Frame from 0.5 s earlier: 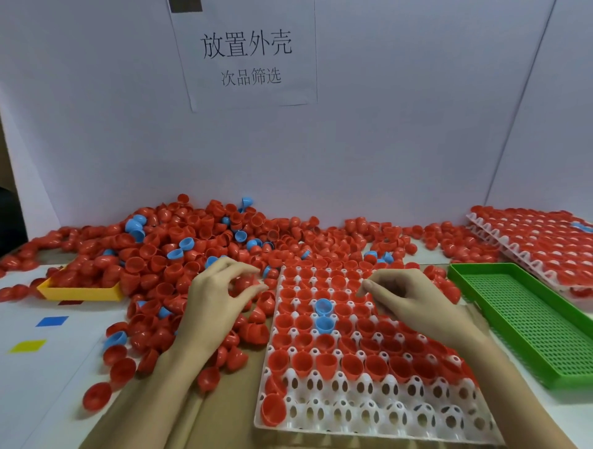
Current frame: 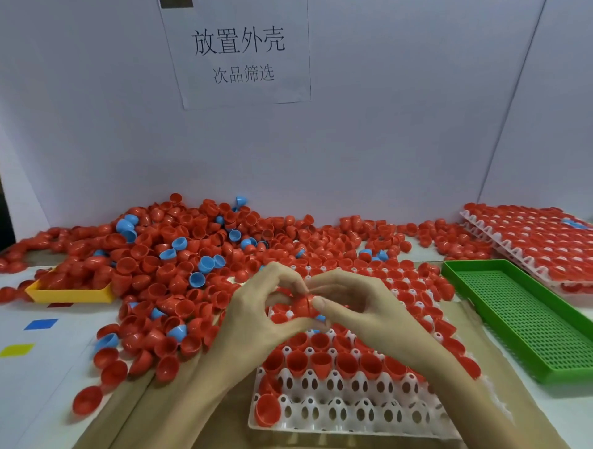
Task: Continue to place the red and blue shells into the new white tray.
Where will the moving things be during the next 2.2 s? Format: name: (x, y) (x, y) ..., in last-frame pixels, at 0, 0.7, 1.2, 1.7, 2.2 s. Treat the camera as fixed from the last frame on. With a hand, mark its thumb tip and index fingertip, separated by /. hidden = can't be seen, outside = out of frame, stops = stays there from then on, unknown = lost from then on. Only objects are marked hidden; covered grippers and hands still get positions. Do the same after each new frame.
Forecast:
red plastic half shell: (304, 305) (317, 309) (311, 362) (294, 418) (295, 393)
left hand: (322, 319)/(306, 291) (299, 279)/(304, 276) (277, 270)/(288, 285) (274, 272)/(287, 298) (283, 286)/(287, 311)
right hand: (313, 300)/(303, 284) (327, 302)/(309, 289) (311, 352)/(303, 346) (299, 394)/(298, 391) (356, 272)/(348, 295)

